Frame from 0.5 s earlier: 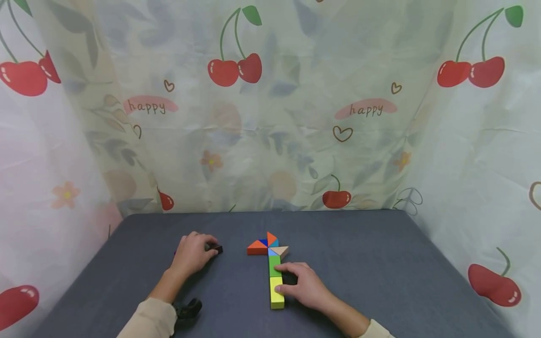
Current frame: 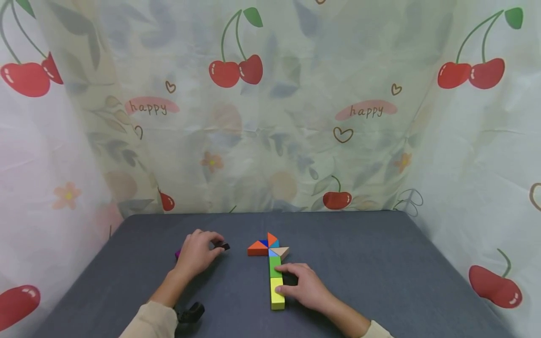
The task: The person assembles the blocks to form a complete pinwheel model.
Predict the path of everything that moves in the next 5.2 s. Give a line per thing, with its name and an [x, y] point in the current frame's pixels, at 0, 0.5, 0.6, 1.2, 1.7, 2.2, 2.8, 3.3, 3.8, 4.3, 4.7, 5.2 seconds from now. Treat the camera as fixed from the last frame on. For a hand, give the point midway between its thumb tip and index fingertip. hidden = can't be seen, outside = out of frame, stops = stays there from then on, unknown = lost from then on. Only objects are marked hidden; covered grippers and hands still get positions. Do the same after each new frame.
black triangular block: [222, 246] [235, 250] [239, 251] [249, 258] [252, 261] [258, 258] [262, 255] stops
left hand: [226, 243] [238, 246] [241, 248] [252, 254] [253, 257] [258, 257] [262, 256] [262, 254] [261, 253] [255, 251] [242, 246] [218, 241]

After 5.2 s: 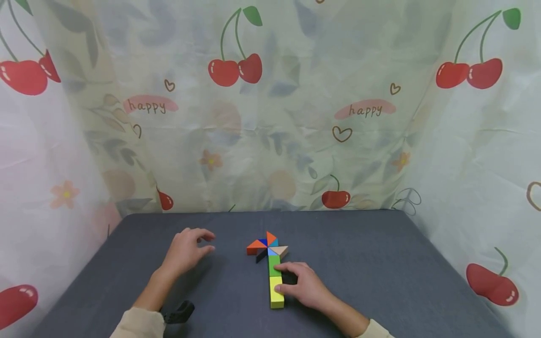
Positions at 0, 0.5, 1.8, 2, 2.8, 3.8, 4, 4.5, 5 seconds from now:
purple triangular block: [181, 252] [181, 250] [193, 240] [198, 235] [233, 240] [258, 268] [258, 269] [261, 270] [264, 264]
left hand: [217, 240] [194, 245] [198, 238] [203, 233] [237, 240] [263, 270] [262, 269] [263, 272] [267, 269]

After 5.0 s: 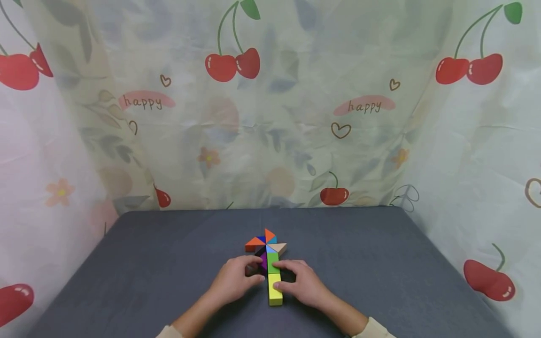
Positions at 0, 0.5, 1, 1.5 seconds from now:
left hand: [266, 267] [266, 264] [267, 264] [255, 257]

